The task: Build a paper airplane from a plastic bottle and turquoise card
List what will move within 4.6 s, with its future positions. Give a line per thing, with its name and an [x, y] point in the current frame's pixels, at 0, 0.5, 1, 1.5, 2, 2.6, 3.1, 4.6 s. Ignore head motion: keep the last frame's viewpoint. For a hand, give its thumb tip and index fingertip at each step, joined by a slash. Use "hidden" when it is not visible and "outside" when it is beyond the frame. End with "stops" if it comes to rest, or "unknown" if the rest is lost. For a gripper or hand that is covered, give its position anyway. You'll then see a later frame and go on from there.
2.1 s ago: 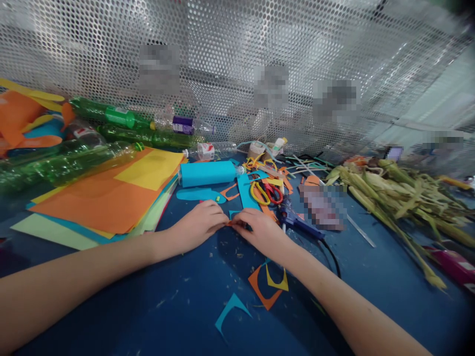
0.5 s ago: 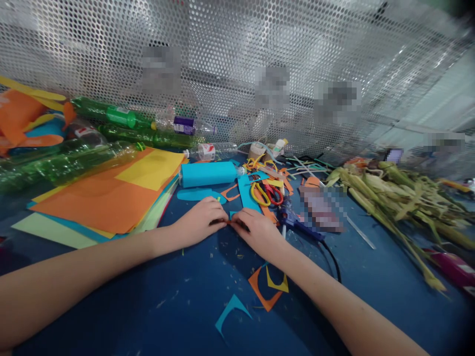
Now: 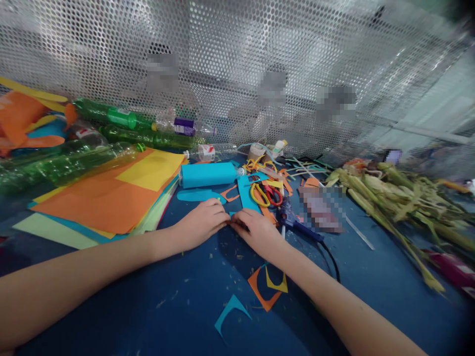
small orange paper piece: [230, 222] [229, 221] [231, 218] [231, 215] stops
left hand: [229, 224]/[228, 225] [228, 224]/[228, 225] [222, 224]/[230, 220] [227, 216]/[230, 213] [228, 211]/[229, 209] [229, 213]/[229, 213] stops
right hand: [233, 224]/[233, 226] [239, 215]/[238, 217] [233, 217]/[229, 227] [232, 219]/[228, 221] [233, 217]/[227, 218] [234, 218]/[230, 218] [233, 219]/[232, 221] [230, 224]/[231, 226]

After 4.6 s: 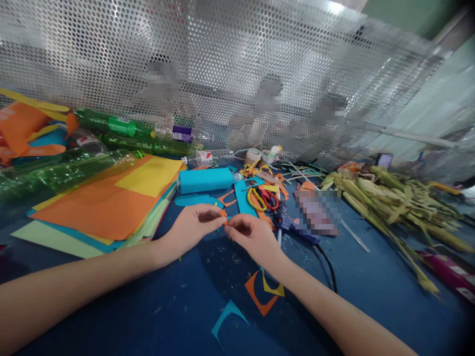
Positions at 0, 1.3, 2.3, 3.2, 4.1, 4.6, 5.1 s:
small orange paper piece: [225, 219] [221, 218] [217, 215] [221, 216] [225, 217] [224, 216] [217, 209]
blue hot glue gun: [286, 223] [286, 225] [284, 189] [266, 198] [260, 204] [258, 207] [256, 211]
short white stick: hidden hidden [254, 189] [236, 202] [226, 204] [238, 195] [250, 186]
left hand: [224, 220]/[225, 219] [225, 216]/[224, 219] [219, 212]/[220, 213] [222, 220]/[225, 221] [224, 216]/[227, 216] [223, 215]/[225, 215] [219, 208]/[221, 208]
right hand: [226, 228]/[228, 230] [294, 233]/[294, 226] [276, 190]/[266, 201] [260, 198]/[252, 216] [244, 212]/[243, 210] unknown

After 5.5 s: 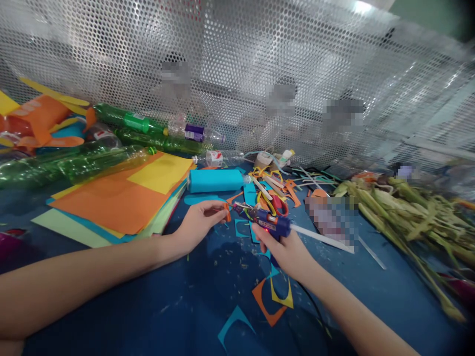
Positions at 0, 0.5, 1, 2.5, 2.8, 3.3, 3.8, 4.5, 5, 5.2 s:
small orange paper piece: [228, 213] [227, 213] [228, 214] [225, 208] [227, 209] [228, 210] [229, 211] [241, 227] stops
blue hot glue gun: [269, 222] [267, 223] [268, 225] [275, 229] [298, 217] [295, 226] [303, 229] stops
left hand: [230, 211]/[231, 208] [229, 212]/[231, 210] [229, 212]/[233, 210] [225, 208]/[228, 203] [227, 208]/[229, 205] [228, 210]/[230, 206] [230, 211]/[231, 208] [240, 226]/[242, 224] [242, 229]/[241, 227] [242, 230]/[240, 226]
right hand: [254, 226]/[261, 243] [252, 227]/[261, 244] [252, 229]/[261, 246] [262, 237]/[263, 241] [295, 232]/[297, 218] [305, 247]/[298, 224] [290, 219]/[291, 219] [242, 235]/[244, 233] [248, 232]/[247, 232] [250, 232]/[249, 232]

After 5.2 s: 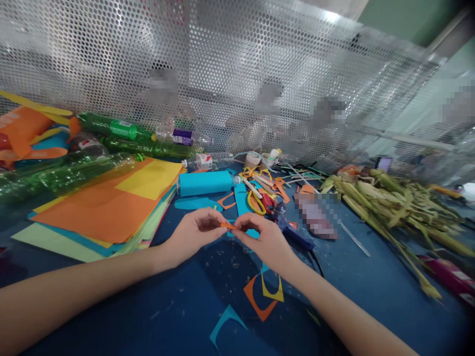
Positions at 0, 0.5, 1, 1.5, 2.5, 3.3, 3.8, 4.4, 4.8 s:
left hand: [228, 230]/[227, 226] [228, 231]/[228, 229] [226, 233]/[228, 233] [225, 235]/[228, 236] [226, 234]/[228, 234] [224, 236]/[229, 238] [225, 235]/[228, 236] [223, 236]/[224, 235] [224, 230]/[228, 231]
right hand: [237, 231]/[235, 231] [235, 232]/[233, 228] [236, 234]/[232, 232] [236, 237]/[232, 236] [236, 236]/[232, 234] [237, 236]/[235, 234] [239, 238]/[230, 235] [237, 239]/[226, 237] [239, 232]/[235, 233]

